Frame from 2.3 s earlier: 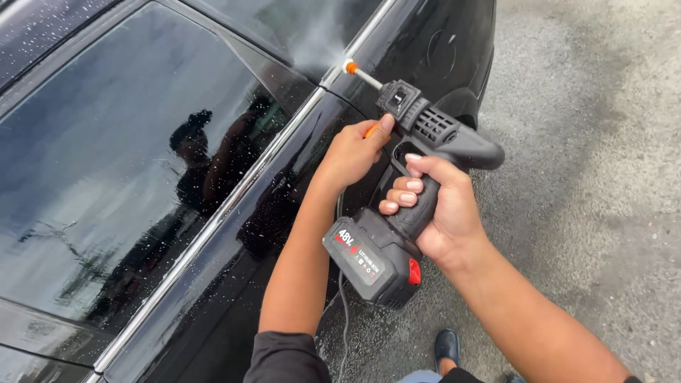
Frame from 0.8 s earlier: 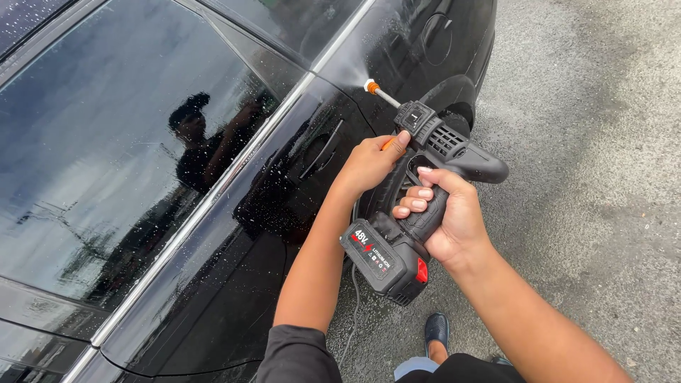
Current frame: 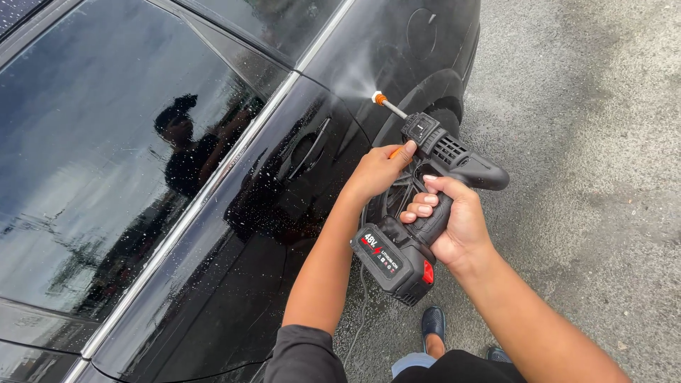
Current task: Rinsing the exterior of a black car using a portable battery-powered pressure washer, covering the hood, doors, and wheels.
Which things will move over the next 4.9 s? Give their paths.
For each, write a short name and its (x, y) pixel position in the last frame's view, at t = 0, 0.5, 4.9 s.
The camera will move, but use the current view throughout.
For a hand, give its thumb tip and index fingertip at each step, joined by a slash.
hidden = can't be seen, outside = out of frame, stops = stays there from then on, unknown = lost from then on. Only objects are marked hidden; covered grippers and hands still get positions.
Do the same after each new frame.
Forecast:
black cordless pressure washer gun: (445, 163) (451, 174) (473, 213)
left hand: (414, 143)/(406, 153) (422, 155)/(417, 167) (374, 185)/(383, 187)

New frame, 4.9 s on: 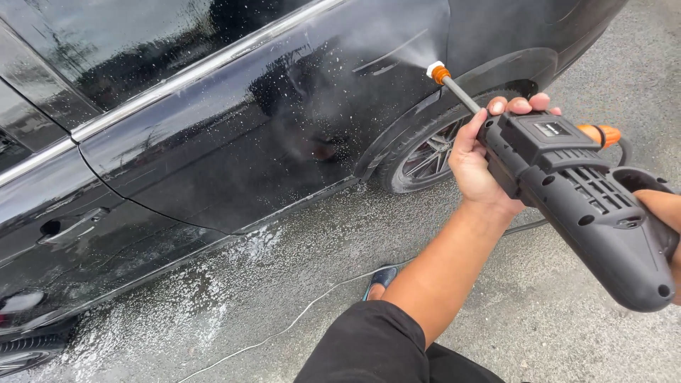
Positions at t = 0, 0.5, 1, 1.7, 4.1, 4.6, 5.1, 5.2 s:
black cordless pressure washer gun: (580, 186) (559, 192) (549, 198) (544, 201) (468, 120) (454, 148) (445, 173) (444, 178)
left hand: (485, 111)/(497, 116) (478, 123)/(488, 128) (477, 129)/(486, 135) (479, 140)/(488, 144) (339, 52)/(361, 56) (344, 97)/(356, 100) (349, 130)/(360, 135) (350, 136)/(360, 141)

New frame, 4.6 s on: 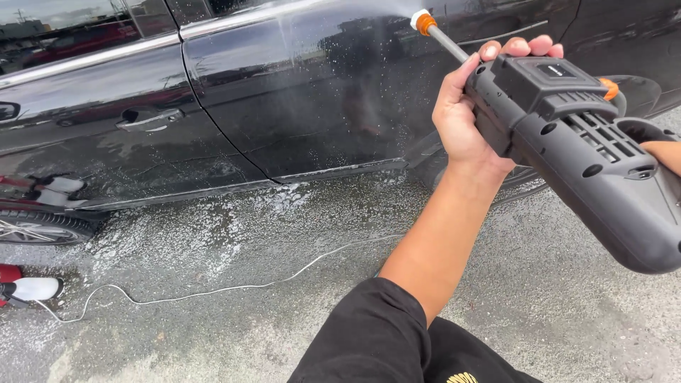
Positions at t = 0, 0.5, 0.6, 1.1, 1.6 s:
black cordless pressure washer gun: (580, 136) (547, 165) (540, 170) (520, 191) (501, 209)
left hand: (477, 59)/(492, 63) (462, 96)/(474, 103) (459, 103)/(470, 109) (456, 133)/(466, 139) (451, 159)/(460, 163)

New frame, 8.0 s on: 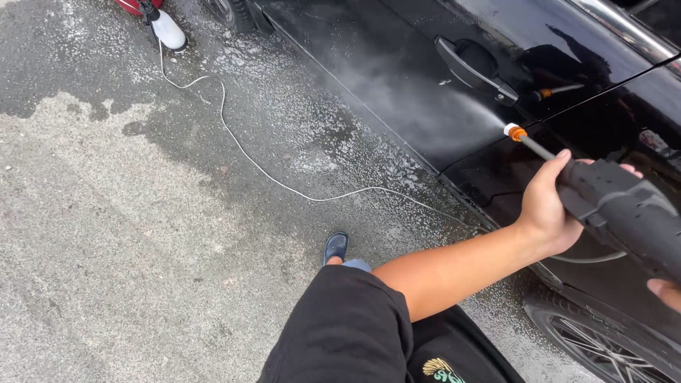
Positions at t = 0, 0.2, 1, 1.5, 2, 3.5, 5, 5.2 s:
black cordless pressure washer gun: (623, 213) (594, 229) (489, 189) (468, 216) (444, 171) (312, 77) outside (271, 1)
left hand: (569, 149)/(621, 171) (546, 160)/(567, 182) (460, 147)/(485, 157) (449, 182)/(458, 192) (423, 130)/(435, 144) (286, 56)/(299, 83) (193, 190)/(198, 205) (190, 206)/(194, 220)

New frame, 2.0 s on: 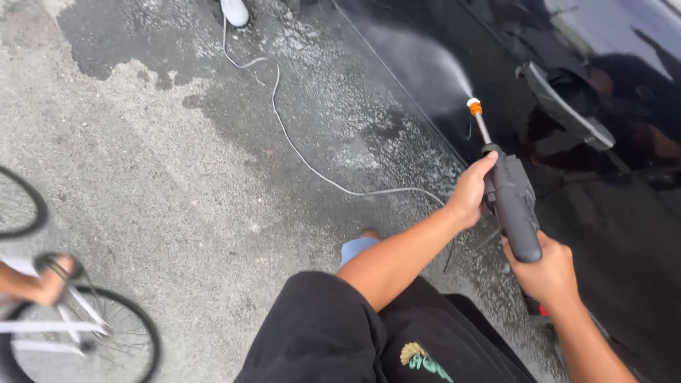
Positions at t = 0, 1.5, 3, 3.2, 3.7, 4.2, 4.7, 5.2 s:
black cordless pressure washer gun: (512, 200) (383, 81) outside (355, 0) outside outside outside outside
left hand: (495, 153)/(505, 169) (360, 57)/(367, 84) (247, 173)/(250, 187) (243, 187)/(245, 201) (240, 171)/(244, 184) (228, 201)/(234, 219) (97, 75)/(110, 92) (151, 103)/(155, 99)
right hand: (507, 243)/(517, 252) (376, 116)/(384, 125) (367, 29)/(368, 41) (363, 38)/(367, 50) (340, 17)/(348, 26) outside outside outside

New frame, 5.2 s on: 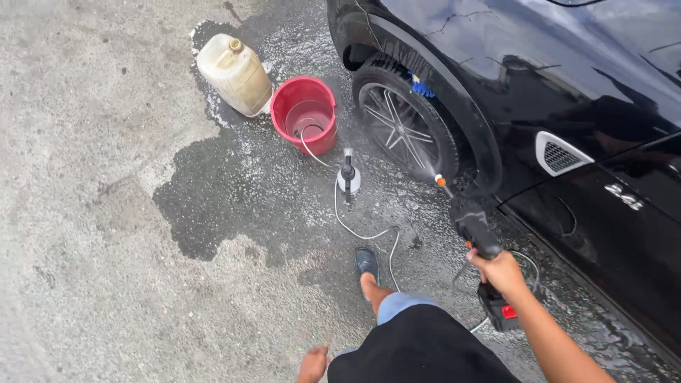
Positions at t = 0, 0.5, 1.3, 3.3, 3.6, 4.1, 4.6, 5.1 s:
black cordless pressure washer gun: (475, 227) (429, 221) (349, 202) (357, 151) (364, 160) (372, 183) (371, 192) (373, 190)
blue scrub brush with yellow handle: (421, 87) (421, 87) (404, 89) hidden (211, 161) (315, 193) (317, 205) (315, 207)
left hand: (331, 354)/(330, 344) (291, 195)/(291, 201) (408, 85)/(402, 92) unknown
right hand: (467, 256)/(480, 276) (417, 239)/(417, 238) (322, 209)/(325, 218) (348, 162)/(355, 167) (354, 173)/(359, 176) (359, 194)/(362, 200) (357, 202)/(359, 206) (355, 202)/(361, 203)

